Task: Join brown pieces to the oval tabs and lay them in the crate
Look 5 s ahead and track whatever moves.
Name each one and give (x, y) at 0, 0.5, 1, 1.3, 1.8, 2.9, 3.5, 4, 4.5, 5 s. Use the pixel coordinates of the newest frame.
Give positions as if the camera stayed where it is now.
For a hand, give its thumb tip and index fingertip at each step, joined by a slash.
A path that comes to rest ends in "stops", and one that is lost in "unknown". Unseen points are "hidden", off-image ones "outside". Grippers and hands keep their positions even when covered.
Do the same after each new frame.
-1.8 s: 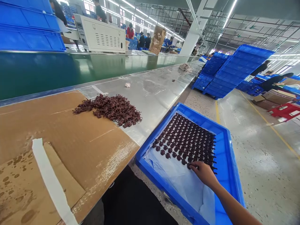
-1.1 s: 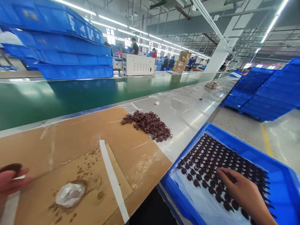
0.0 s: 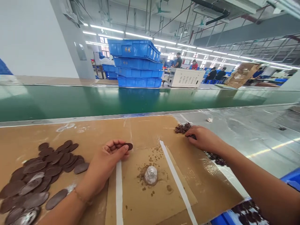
brown oval tab: (128, 147) (126, 149) (127, 151) (127, 150) (129, 148) (129, 149) (137, 152) (142, 159) stops
brown legged plastic piece: (191, 137) (166, 124) (151, 149) (151, 163) (152, 170) (149, 172) (153, 150) (148, 153) (144, 156) (144, 159)
left hand: (131, 144)/(126, 143) (131, 145)/(126, 143) (132, 145)/(130, 146) (134, 148)/(131, 147) (133, 153)/(131, 140) (135, 152)/(132, 141) (141, 158)/(140, 143) (145, 167)/(146, 149) (145, 168)/(146, 151) (144, 168)/(145, 152)
right hand: (191, 138)/(186, 138) (166, 124)/(161, 123) (153, 152)/(150, 147) (153, 163)/(151, 164) (153, 173)/(158, 176) (153, 174)/(156, 178) (153, 149)/(155, 150) (149, 152)/(149, 153) (146, 156)/(147, 157) (147, 161)/(152, 163)

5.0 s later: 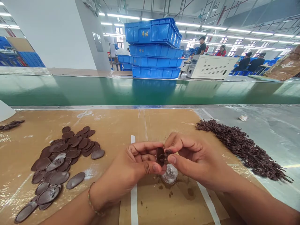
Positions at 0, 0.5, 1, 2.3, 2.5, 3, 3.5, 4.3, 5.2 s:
brown oval tab: (160, 157) (160, 156) (159, 156) (156, 161) (156, 162) stops
brown legged plastic piece: (165, 156) (165, 157) (162, 155) (159, 157) (159, 158) stops
left hand: (166, 166)/(165, 147) (165, 166)/(164, 148) (165, 163)/(165, 146) (160, 166)/(159, 155) (160, 166)/(157, 155) (161, 163)/(156, 154) stops
right hand: (168, 158)/(176, 162) (169, 161)/(179, 162) (162, 157)/(171, 162) (163, 159)/(170, 165) (163, 162)/(170, 168) (162, 162)/(170, 168) (162, 163)/(171, 167) (163, 164)/(170, 169) (164, 165)/(168, 169)

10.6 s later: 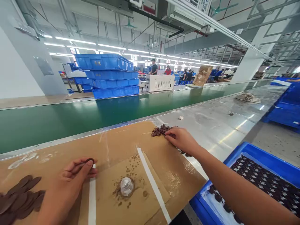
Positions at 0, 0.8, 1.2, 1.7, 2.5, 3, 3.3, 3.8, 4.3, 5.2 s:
brown oval tab: hidden (93, 166) (97, 167) (99, 166) (100, 167) (99, 167) (98, 167) (100, 167) (110, 174) (109, 178)
brown legged plastic piece: hidden (133, 131) (122, 176) (123, 185) (121, 185) (120, 184) (118, 185) (124, 162) (117, 164) (108, 177)
right hand: (167, 137)/(166, 138) (132, 132)/(133, 128) (123, 176)/(121, 179) (124, 186)/(126, 192) (122, 184)/(124, 192) (123, 184)/(125, 192) (120, 185)/(123, 194) (123, 158)/(126, 163) (118, 162)/(117, 165) (113, 177)/(107, 181)

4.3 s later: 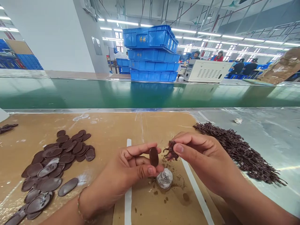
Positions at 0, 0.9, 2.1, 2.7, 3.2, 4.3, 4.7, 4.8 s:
brown oval tab: (154, 157) (154, 162) (154, 162) (153, 160) (152, 161) (150, 161) (151, 163) (153, 164)
brown legged plastic piece: (171, 151) (158, 161) (156, 160) (155, 158) (154, 158) (152, 157) (154, 159) (155, 160)
left hand: (158, 169)/(158, 146) (157, 170)/(159, 150) (160, 169)/(162, 154) (157, 166)/(157, 145) (156, 160)/(159, 157) (159, 162)/(160, 158) (158, 168)/(159, 157) (159, 164)/(161, 157)
right hand: (172, 148)/(171, 152) (162, 163)/(158, 166) (157, 162)/(158, 174) (157, 159)/(161, 168) (156, 158)/(159, 172) (155, 162)/(159, 172) (155, 164)/(158, 172) (157, 160)/(163, 172)

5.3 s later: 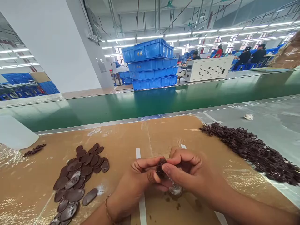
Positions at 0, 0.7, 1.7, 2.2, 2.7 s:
brown oval tab: (161, 169) (160, 169) (157, 176) (157, 177) (160, 176)
brown legged plastic piece: (163, 165) (162, 166) (160, 172) stops
left hand: (166, 169)/(169, 164) (166, 171)/(168, 164) (164, 173)/(155, 167) (164, 171)/(155, 167) (164, 172)/(158, 167)
right hand: (163, 165)/(177, 178) (162, 166)/(177, 177) (160, 173)/(169, 187) (161, 173)/(168, 186) (162, 172)/(170, 186)

